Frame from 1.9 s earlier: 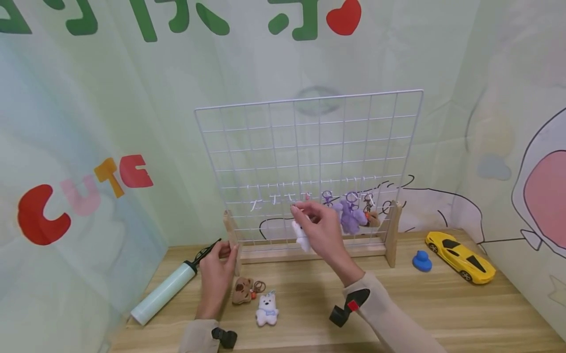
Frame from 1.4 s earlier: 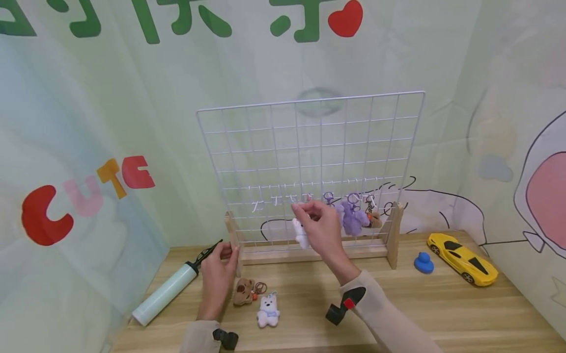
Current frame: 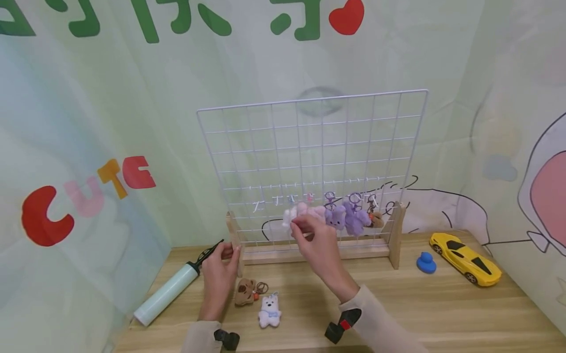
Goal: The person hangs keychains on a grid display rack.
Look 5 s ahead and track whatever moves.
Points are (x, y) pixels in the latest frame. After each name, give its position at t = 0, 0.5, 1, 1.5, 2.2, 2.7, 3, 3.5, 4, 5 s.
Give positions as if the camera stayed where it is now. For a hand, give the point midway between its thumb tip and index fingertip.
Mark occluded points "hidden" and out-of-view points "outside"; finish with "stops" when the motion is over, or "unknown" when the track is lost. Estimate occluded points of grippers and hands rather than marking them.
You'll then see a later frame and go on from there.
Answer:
white plush bear keychain: (270, 311) (270, 311) (271, 311) (269, 312) (274, 300) (278, 295) (284, 288) (289, 277) (296, 274) (287, 246)
right hand: (280, 224) (268, 267) (262, 294) (270, 298) (274, 285) (276, 277) (279, 270) (284, 256) (285, 253) (271, 223)

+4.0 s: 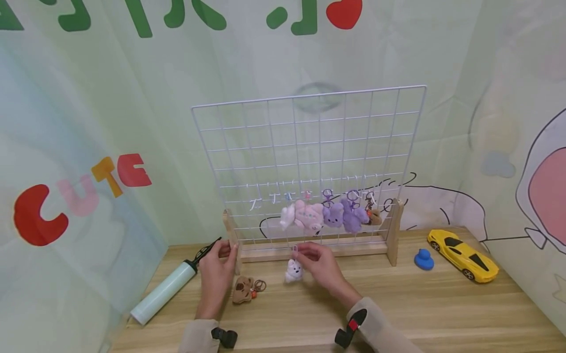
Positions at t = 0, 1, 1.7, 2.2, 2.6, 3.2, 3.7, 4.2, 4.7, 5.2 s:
white plush bear keychain: (294, 272) (285, 244) (275, 232) (274, 227) (270, 223) (276, 218) stops
brown plush capybara keychain: (243, 289) (243, 289) (243, 289) (243, 289) (243, 289) (243, 289) (243, 289) (247, 290) (254, 291) (256, 292)
right hand: (283, 251) (268, 222) (263, 207) (266, 208) (267, 216) (257, 262) (248, 284) (250, 292) (259, 296) (260, 295)

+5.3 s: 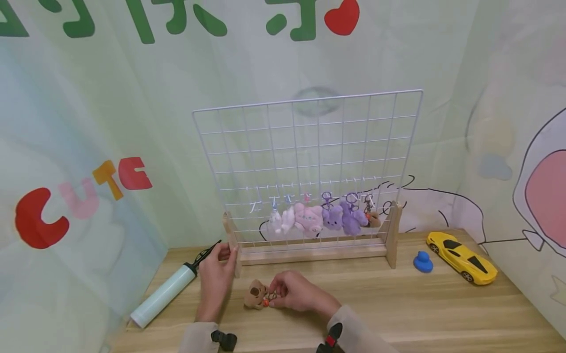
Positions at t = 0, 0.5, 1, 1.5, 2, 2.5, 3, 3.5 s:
brown plush capybara keychain: (256, 294) (256, 294) (263, 292) (277, 280) (278, 263) (265, 250) (253, 240) (255, 236)
right hand: (261, 298) (261, 296) (263, 273) (263, 258) (264, 243) (254, 227) (245, 219) (245, 216)

